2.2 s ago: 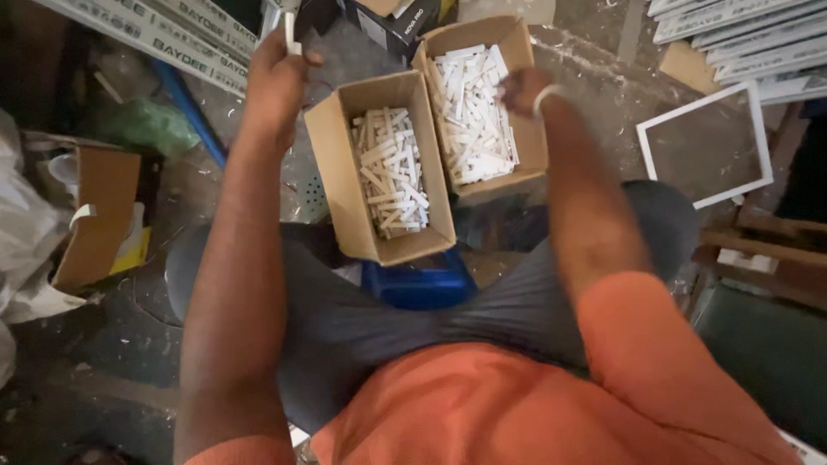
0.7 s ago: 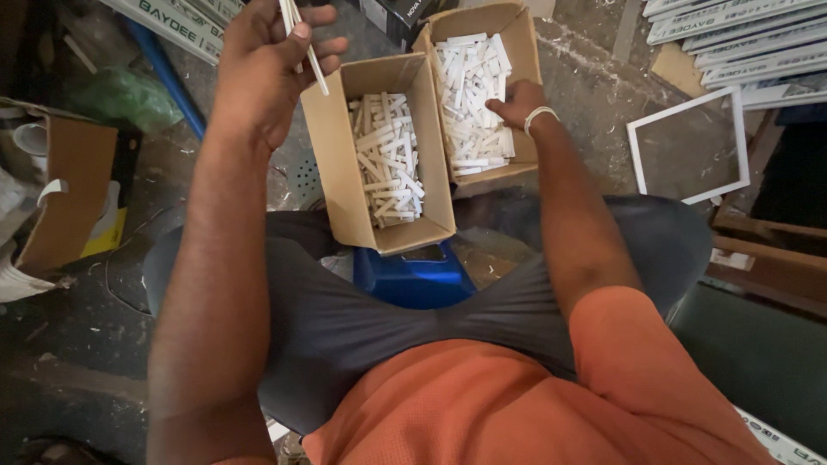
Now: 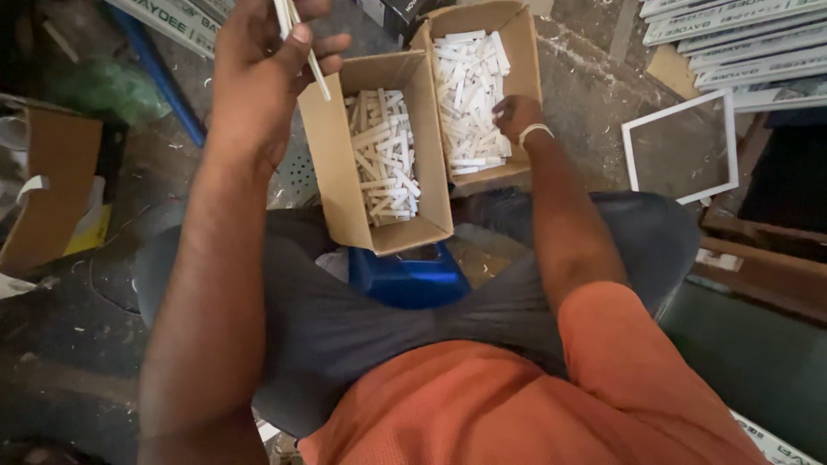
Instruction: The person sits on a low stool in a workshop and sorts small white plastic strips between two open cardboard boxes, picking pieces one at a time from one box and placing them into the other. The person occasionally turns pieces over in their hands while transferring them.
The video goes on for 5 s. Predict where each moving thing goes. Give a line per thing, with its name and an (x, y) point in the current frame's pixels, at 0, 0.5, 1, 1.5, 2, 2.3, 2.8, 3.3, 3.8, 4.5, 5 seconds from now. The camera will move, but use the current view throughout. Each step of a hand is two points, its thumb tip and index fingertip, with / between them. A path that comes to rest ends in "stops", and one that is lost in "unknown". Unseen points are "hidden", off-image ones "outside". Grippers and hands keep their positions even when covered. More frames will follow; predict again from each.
white plastic strip with side peg: (282, 17) (302, 12) outside (418, 68) (410, 74) (418, 89) (443, 86) (434, 87) (441, 117) (444, 92) (432, 96)
white plastic strip: (314, 65) (329, 55) (354, 38) (439, 106) (427, 113) (443, 119) (457, 109) (448, 110) (450, 122) stops
white plastic strip: hidden hidden hidden hidden (484, 130) (492, 92) (472, 108) (470, 106) (453, 119) stops
left hand: (301, 29)/outside (321, 20)/outside (354, 19)/(362, 19) (441, 90)/(453, 90) (428, 88)/(437, 83) (440, 98)/(445, 79) (456, 101)/(464, 47) (450, 108)/(455, 58) (450, 134)/(446, 108) (454, 108)/(447, 86) (457, 114)/(446, 97)
right hand: (482, 117)/(482, 109) (464, 164)/(472, 152) (499, 133)/(508, 112) (454, 120)/(451, 104) (483, 143)/(494, 137) (484, 119)/(511, 54) (464, 134)/(490, 81) (460, 131)/(490, 77) (458, 145)/(463, 93) (454, 139)/(466, 77) (451, 146)/(460, 83)

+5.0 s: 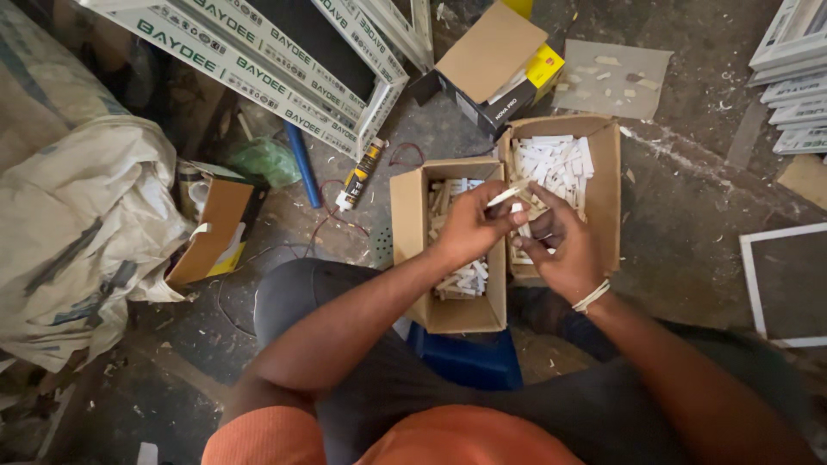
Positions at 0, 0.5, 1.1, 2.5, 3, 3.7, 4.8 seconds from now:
white plastic strip with side peg: (504, 196) (436, 123) (485, 141) (463, 152) (458, 158) (459, 155) (496, 195)
left hand: (526, 216)/(518, 198) (443, 140)/(458, 146) (495, 157)/(487, 151) (472, 166)/(467, 165) (466, 171)/(461, 169) (468, 165)/(460, 164) (522, 232)/(512, 209)
right hand: (517, 242)/(532, 188) (531, 237)/(546, 187) (528, 242)/(530, 217) (551, 185)/(559, 189) (501, 203)/(518, 193) (494, 193)/(508, 200) (524, 210)/(523, 224)

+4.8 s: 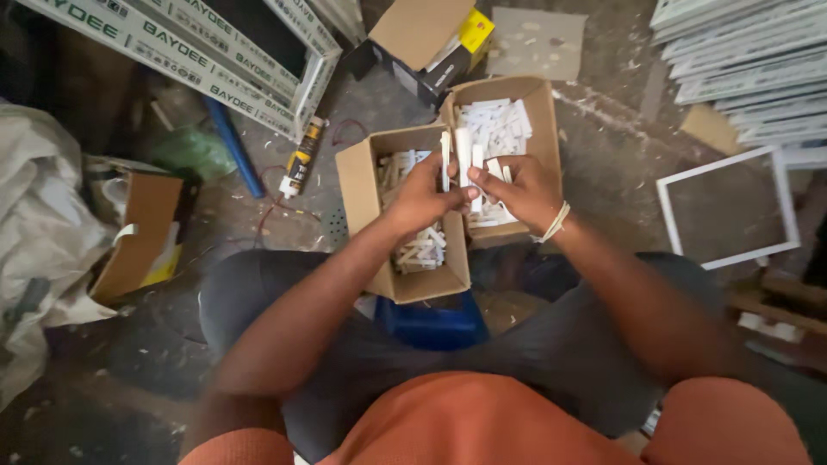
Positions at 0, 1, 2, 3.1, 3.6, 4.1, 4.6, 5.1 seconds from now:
white plastic strip with side peg: (446, 160) (425, 156) (462, 175) (460, 142) (490, 144) (497, 131) (456, 89) (477, 119)
white slotted plastic strip: (464, 158) (452, 165) (487, 180) (500, 165) (523, 133) (520, 129) (464, 75) (490, 112)
white plastic strip: (477, 178) (498, 163) (517, 176) (537, 164) (564, 140) (556, 138) (549, 135) (541, 133)
left hand: (474, 193)/(463, 172) (455, 182)/(448, 162) (469, 188)/(473, 179) (463, 159)/(468, 167) (506, 166)/(491, 153) (519, 150)/(509, 132) (480, 78)/(489, 80) (501, 133)/(505, 129)
right hand: (475, 171)/(474, 186) (498, 168)/(508, 140) (487, 192)/(486, 173) (501, 169)/(499, 156) (531, 139)/(539, 131) (517, 118)/(521, 111) (503, 121)/(503, 116) (520, 123)/(517, 119)

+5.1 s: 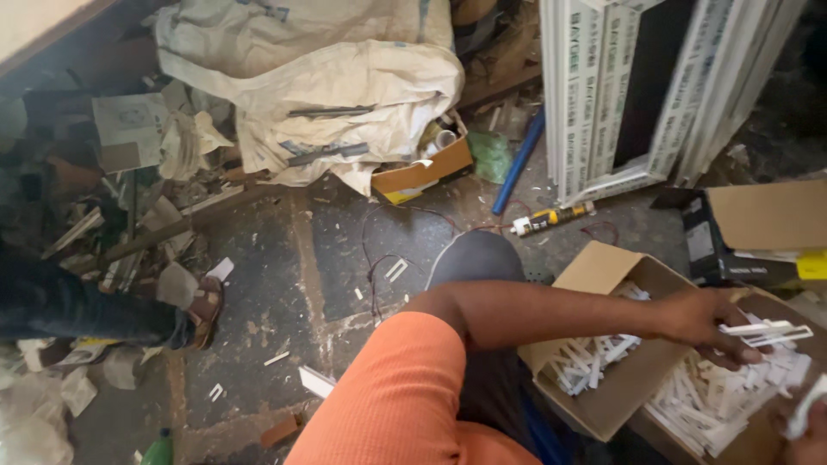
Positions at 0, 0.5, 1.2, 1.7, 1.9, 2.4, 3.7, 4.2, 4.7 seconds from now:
white plastic strip with side peg: (756, 329) (733, 327) (700, 332) (697, 337) (696, 361) (692, 402) (735, 301) (713, 298) (718, 308)
white slotted plastic strip: (779, 337) (756, 335) (722, 353) (732, 359) (750, 369) (742, 381) hidden hidden hidden
white plastic strip: (808, 406) (788, 395) (781, 385) (765, 376) (759, 374) (747, 384) hidden hidden hidden
left hand: (776, 364)/(777, 364) (744, 359)/(752, 356) (699, 371)/(715, 362) (700, 372)/(709, 366) (707, 380)/(724, 368) (664, 380)/(751, 370) (730, 307)/(726, 298) (702, 314)/(702, 295) (706, 322)/(704, 305)
right hand: (789, 375)/(788, 368) (792, 396)/(783, 395) (754, 397)/outside (733, 386)/(802, 392) (730, 391)/(774, 394) (726, 404)/(782, 386) (732, 390)/(748, 385) (652, 369)/(665, 366) (664, 384)/(696, 368)

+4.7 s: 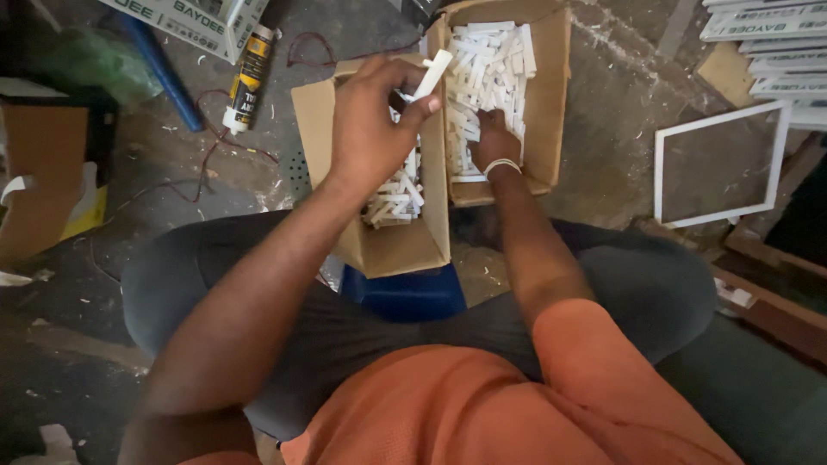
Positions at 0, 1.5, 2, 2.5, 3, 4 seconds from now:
white plastic strip with side peg: (432, 78) (415, 61) (406, 74) (419, 100) (424, 104) (420, 120)
white slotted plastic strip: hidden (475, 91) (436, 95) (453, 118) (461, 121) (474, 138)
white plastic strip: hidden (539, 102) (541, 88) (493, 131) (498, 124) (486, 137)
left hand: (433, 101)/(420, 85) (460, 96)/(438, 77) (437, 113)/(417, 61) (449, 145)/(431, 119) stops
right hand: (463, 140)/(472, 105) (499, 125)/(498, 117) (522, 106)/(518, 81) (488, 146)/(497, 118) (492, 142)/(508, 117) (482, 158)/(495, 128)

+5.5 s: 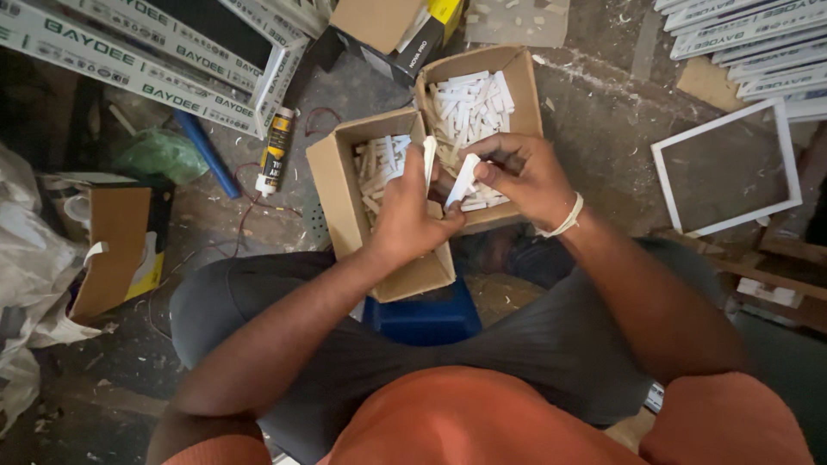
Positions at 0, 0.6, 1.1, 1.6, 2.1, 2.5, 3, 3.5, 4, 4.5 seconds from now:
white plastic strip with side peg: (429, 163) (426, 137) (411, 112) (407, 113) hidden hidden hidden (423, 116) (427, 111) hidden
white slotted plastic strip: (461, 182) (446, 174) hidden hidden hidden hidden hidden hidden hidden hidden
white plastic strip: (465, 178) (449, 172) hidden hidden hidden hidden hidden hidden hidden hidden
left hand: (458, 206)/(433, 168) (428, 199)/(411, 142) (412, 128)/(398, 113) (407, 130)/(395, 119) (429, 137)/(416, 124) (433, 120)/(421, 110) (419, 111)/(416, 99) (411, 135)/(420, 107) (421, 136)/(424, 109) (418, 117)/(408, 101)
right hand: (476, 172)/(468, 158) (473, 155)/(463, 144) (492, 158)/(498, 146) (457, 188)/(454, 171) (461, 113)/(487, 87) (443, 158)/(453, 152) (459, 181)/(470, 155) (440, 175)/(459, 155) (435, 172)/(454, 149) (433, 163)/(459, 142)

